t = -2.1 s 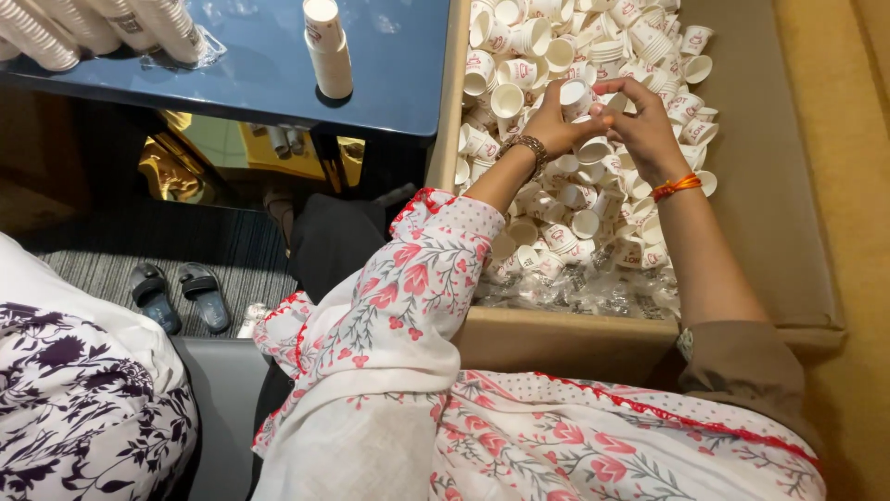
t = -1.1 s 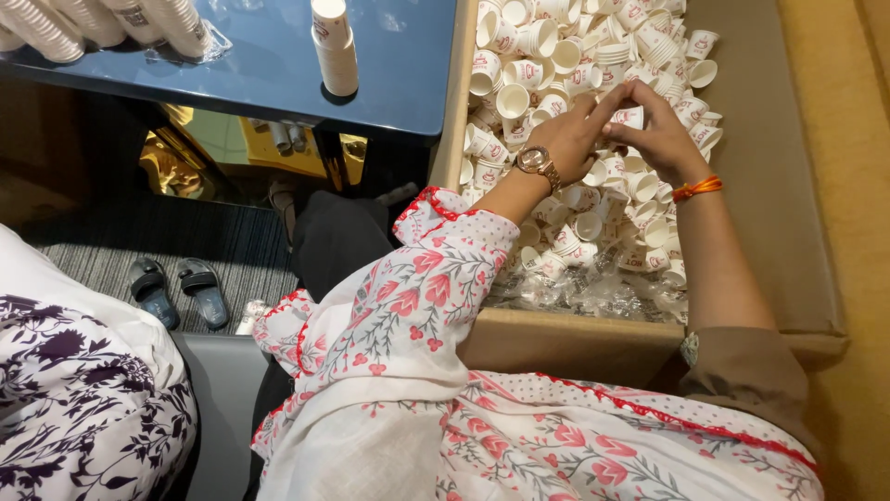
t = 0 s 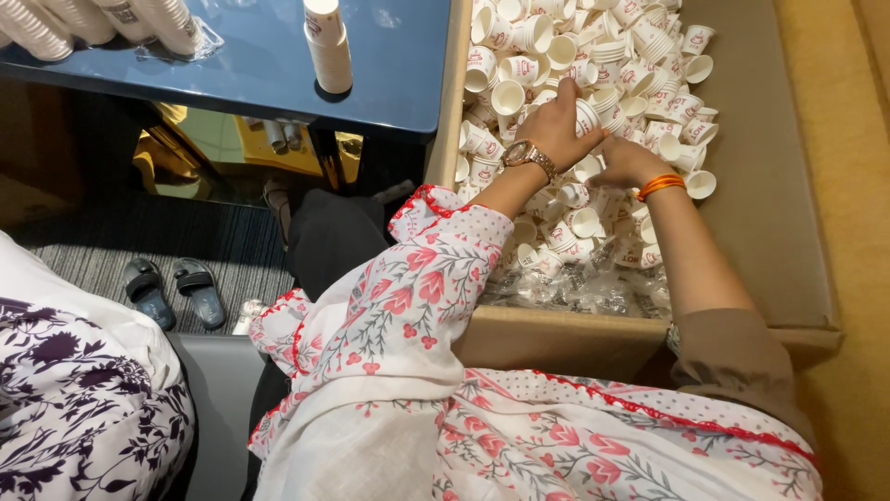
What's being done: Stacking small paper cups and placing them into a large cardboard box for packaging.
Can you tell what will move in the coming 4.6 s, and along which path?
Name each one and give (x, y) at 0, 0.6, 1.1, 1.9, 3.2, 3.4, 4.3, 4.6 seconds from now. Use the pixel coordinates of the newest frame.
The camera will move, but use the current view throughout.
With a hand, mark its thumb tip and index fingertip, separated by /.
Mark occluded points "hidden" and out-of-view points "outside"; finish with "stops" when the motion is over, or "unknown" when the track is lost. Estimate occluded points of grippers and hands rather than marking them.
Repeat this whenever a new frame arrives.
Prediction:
short stack of paper cups: (584, 117) (588, 124) (583, 118) (593, 100) (583, 119) (586, 121) (587, 123) (588, 128)
left hand: (603, 132)/(571, 93) (603, 143)/(578, 100) (604, 131)/(576, 90) (604, 132)/(581, 70) (600, 133)/(577, 96) (601, 132)/(578, 96) (599, 136)/(579, 104) (600, 140)/(582, 108)
right hand: (589, 186)/(596, 144) (582, 182)/(584, 158) (593, 140)/(601, 117) (613, 92)/(595, 100) (564, 195)/(560, 176) (576, 167)/(581, 154) (608, 173)/(609, 145) (602, 189)/(603, 165)

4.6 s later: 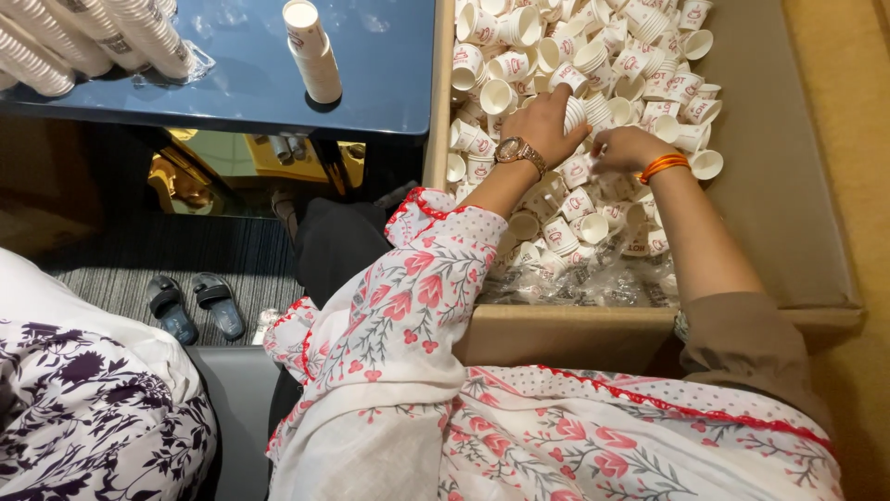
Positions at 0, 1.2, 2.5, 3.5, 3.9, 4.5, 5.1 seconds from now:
short stack of paper cups: (574, 116) (575, 123) (310, 4) (539, 102) (601, 128) outside (329, 4)
left hand: (587, 128)/(567, 96) (588, 142)/(574, 82) (297, 8)/outside (550, 120)/(568, 98) (596, 150)/(598, 102) (463, 6)/outside (365, 15)/outside
right hand: (597, 175)/(596, 151) (577, 98)/(579, 110) (573, 185)/(566, 156) (598, 164)/(606, 134) (597, 148)/(613, 104) (579, 147)/(578, 125) (567, 169)/(568, 155)

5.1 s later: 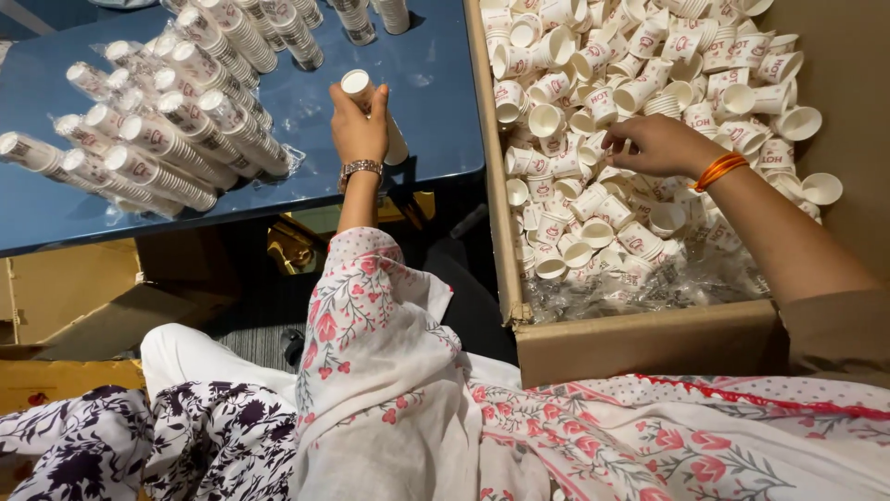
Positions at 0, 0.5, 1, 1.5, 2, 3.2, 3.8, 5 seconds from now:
tall stack of paper cups: (384, 132) (384, 132) (384, 132) (384, 132) (384, 132) (384, 132) (413, 88) (635, 142)
clear plastic sleeve: hidden hidden hidden (627, 197) (642, 153) (426, 59) (423, 70) (635, 151)
left hand: (386, 88)/(350, 87) (565, 92)/(534, 23) (607, 162)/(610, 121) (624, 171)/(612, 132) (627, 163)/(623, 150) (398, 98)/(401, 101) (410, 105)/(411, 118) (627, 95)/(619, 102)
right hand: (608, 162)/(609, 147) (598, 214)/(599, 204) (623, 221)/(618, 214) (624, 194)/(622, 195) (636, 138)/(630, 138) (436, 96)/(444, 109) (452, 104)/(455, 115) (629, 75)/(628, 70)

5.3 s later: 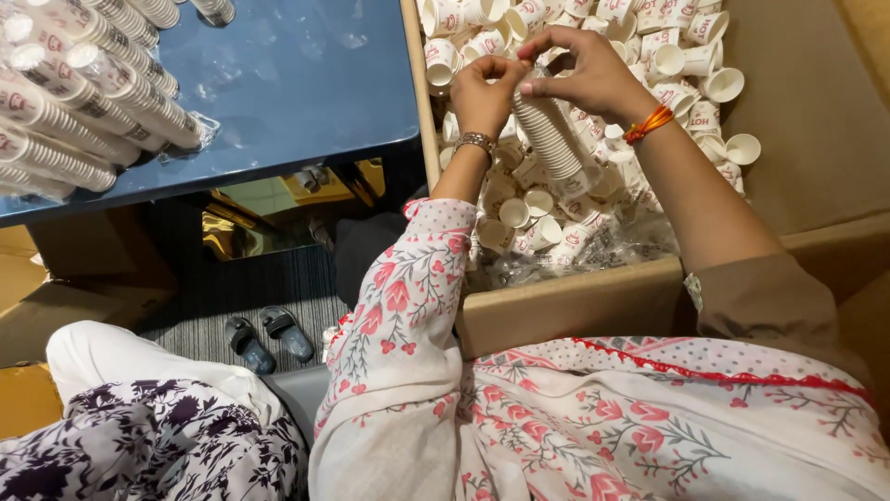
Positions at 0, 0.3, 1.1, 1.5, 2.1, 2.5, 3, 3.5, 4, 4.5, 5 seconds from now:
tall stack of paper cups: (552, 132) (551, 138) (316, 40) (175, 130) (178, 104) stops
clear plastic sleeve: (556, 139) (554, 142) (312, 37) (171, 128) (178, 104) stops
short stack of paper cups: hidden hidden hidden hidden hidden (542, 118) (529, 110) (532, 100) (517, 93) (524, 91) (529, 73)
left hand: (524, 59)/(515, 67) (531, 52)/(520, 54) (366, 72)/(338, 63) (233, 149)/(208, 176) (428, 131)/(413, 89) (559, 131)/(535, 103) (541, 129)/(519, 104) (542, 126)/(522, 93) (533, 111)/(503, 70) (538, 108)/(508, 66) (545, 98)/(513, 42)
right hand: (525, 90)/(524, 57) (539, 52)/(541, 60) (543, 81)/(535, 68) (553, 160)/(547, 146) (527, 134)/(526, 135) (559, 92)/(561, 98) (543, 174)/(526, 177) (543, 99)/(540, 90) (517, 180)/(507, 173) (549, 57)/(554, 64) (543, 47)/(532, 61)

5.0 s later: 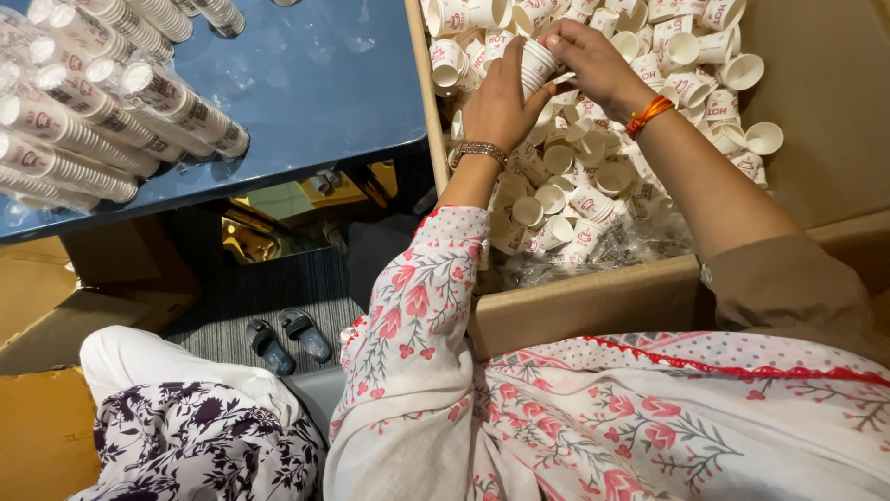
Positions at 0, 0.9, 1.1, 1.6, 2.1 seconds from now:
left hand: (553, 90)/(518, 34) (544, 95)/(510, 49) (542, 96)/(507, 47) (540, 93)/(508, 48) (537, 94)/(504, 39)
right hand: (550, 38)/(538, 52) (557, 150)/(547, 131) (546, 137)/(541, 102) (531, 192)/(516, 160) (559, 40)/(558, 48)

